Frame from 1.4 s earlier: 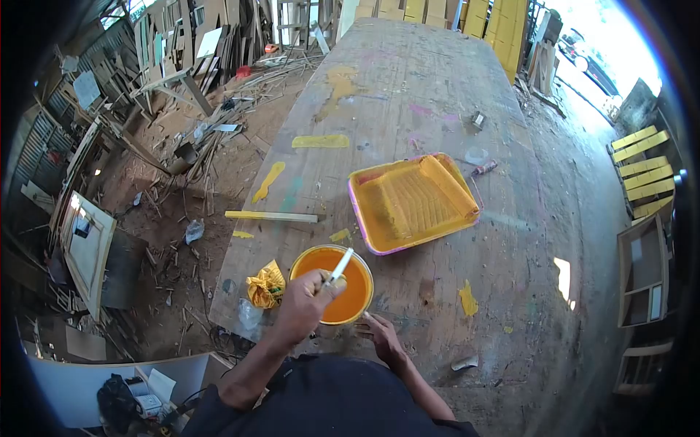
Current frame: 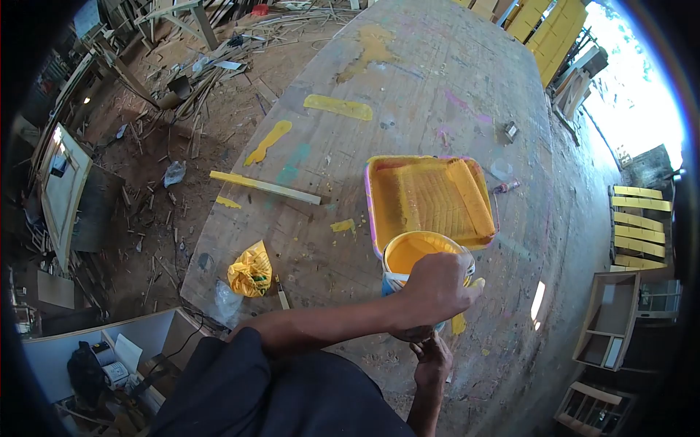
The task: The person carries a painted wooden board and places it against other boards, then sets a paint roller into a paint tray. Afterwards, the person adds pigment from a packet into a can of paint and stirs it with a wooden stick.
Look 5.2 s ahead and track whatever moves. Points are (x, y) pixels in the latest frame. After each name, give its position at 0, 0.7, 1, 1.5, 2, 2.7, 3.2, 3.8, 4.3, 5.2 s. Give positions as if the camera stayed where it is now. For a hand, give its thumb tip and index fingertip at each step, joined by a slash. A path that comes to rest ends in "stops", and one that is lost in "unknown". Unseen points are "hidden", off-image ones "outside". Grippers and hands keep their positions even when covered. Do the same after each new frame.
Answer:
left hand: (478, 285)/(461, 275) (474, 272)/(459, 263) (473, 270)/(457, 262) (471, 270)/(456, 261) (471, 269)/(457, 262) (470, 268)/(457, 260) (469, 264)/(456, 256) (468, 261)/(455, 254) (468, 260)/(454, 253) (482, 321)/(464, 310)
right hand: (438, 336)/(430, 334) (439, 334)/(433, 334) (441, 335)/(434, 334) (443, 334)/(435, 334) (443, 332)/(438, 333) (444, 331)/(439, 333) (445, 329)/(440, 333) (445, 330)/(439, 332) (445, 330)/(440, 332) (431, 334)/(417, 328)

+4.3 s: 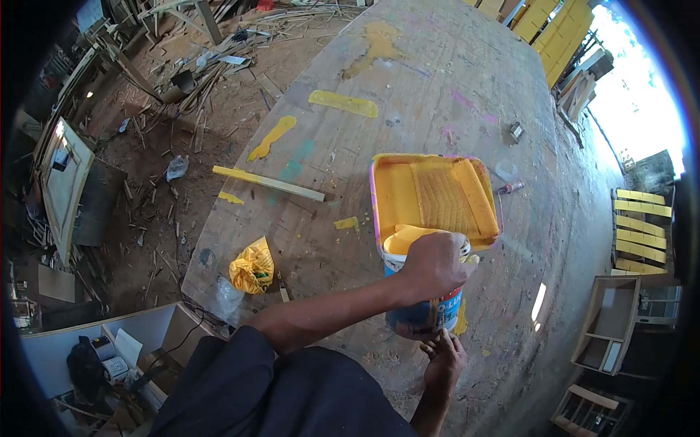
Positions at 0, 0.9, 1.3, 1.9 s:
can of yellow paint: (422, 281) (426, 289) (388, 306) (312, 298)
left hand: (473, 261)/(459, 254) (486, 324)/(468, 312) (433, 345)/(422, 336) (340, 328)/(336, 321)
right hand: (448, 331)/(442, 333) (433, 334)/(419, 328) (410, 334)/(398, 322) (342, 334)/(341, 324)

